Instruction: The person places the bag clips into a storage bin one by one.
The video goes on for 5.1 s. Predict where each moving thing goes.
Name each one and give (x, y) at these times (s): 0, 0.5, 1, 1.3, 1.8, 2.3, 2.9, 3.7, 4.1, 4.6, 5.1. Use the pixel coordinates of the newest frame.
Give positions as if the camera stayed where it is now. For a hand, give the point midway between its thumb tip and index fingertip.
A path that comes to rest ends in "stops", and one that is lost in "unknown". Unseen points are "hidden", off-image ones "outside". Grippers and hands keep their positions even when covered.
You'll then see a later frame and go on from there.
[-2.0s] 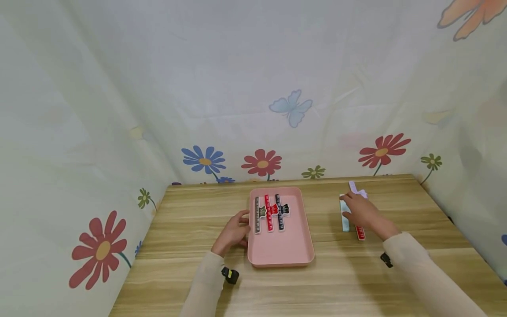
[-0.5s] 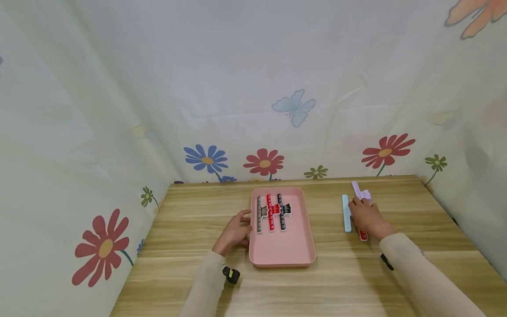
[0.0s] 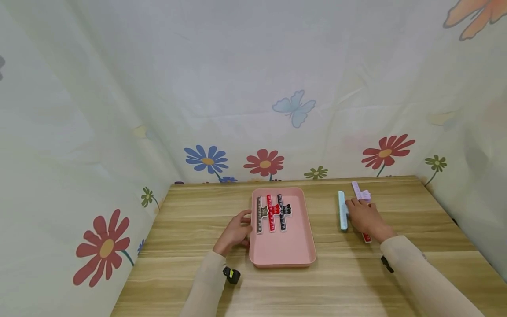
light blue bag clip: (343, 211) (337, 203) (331, 201) (323, 202) (308, 205) (293, 209) (279, 215) (265, 227) (262, 233) (259, 238) (258, 239)
right hand: (340, 207) (334, 201) (328, 199) (321, 199) (306, 202) (291, 206) (278, 213) (265, 223) (262, 228) (257, 232) (257, 234)

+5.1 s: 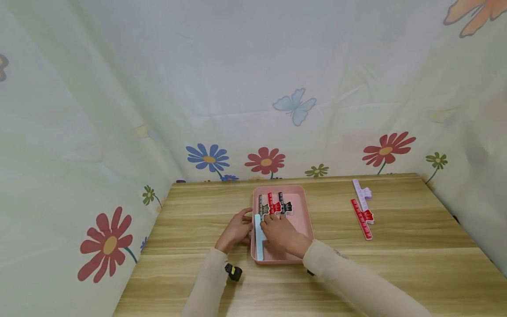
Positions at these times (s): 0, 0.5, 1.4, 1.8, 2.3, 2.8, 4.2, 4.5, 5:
right hand: (258, 231) (265, 222) (296, 210) (315, 206) (331, 205) (346, 202) (355, 212) stops

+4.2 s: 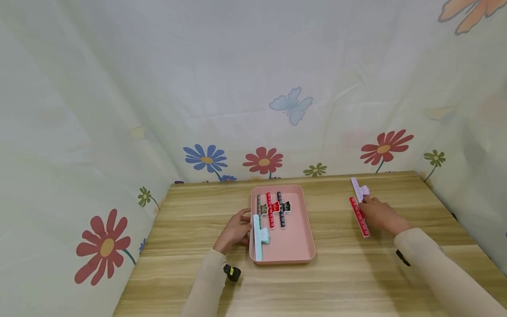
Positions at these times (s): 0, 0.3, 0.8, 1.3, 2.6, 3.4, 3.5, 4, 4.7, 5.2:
long red bag clip: (360, 217) (358, 216) (354, 214) (349, 210) (331, 204) (311, 207) (308, 208) (293, 215) (281, 226) (276, 230)
right hand: (354, 211) (352, 210) (351, 211) (345, 207) (327, 201) (308, 205) (306, 206) (291, 213) (279, 224) (274, 227)

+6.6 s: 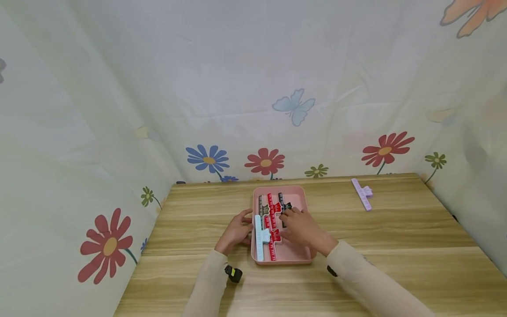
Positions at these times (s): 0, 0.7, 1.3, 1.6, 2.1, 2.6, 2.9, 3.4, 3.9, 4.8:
right hand: (274, 223) (291, 215) (310, 207) (319, 203) (331, 199) (341, 191) (347, 187) (356, 185) (357, 187) (355, 192)

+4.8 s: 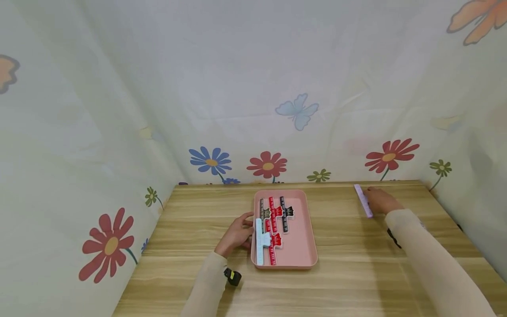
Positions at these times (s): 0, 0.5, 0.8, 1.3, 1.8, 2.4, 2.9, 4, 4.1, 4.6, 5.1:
lavender bag clip: (364, 201) (363, 200) (358, 199) (352, 194) (349, 196) (339, 199) (328, 203) (300, 222) (298, 223) (292, 233) (287, 238)
right hand: (357, 197) (358, 197) (352, 195) (347, 191) (345, 194) (335, 197) (325, 200) (298, 218) (295, 220) (289, 229) (286, 234)

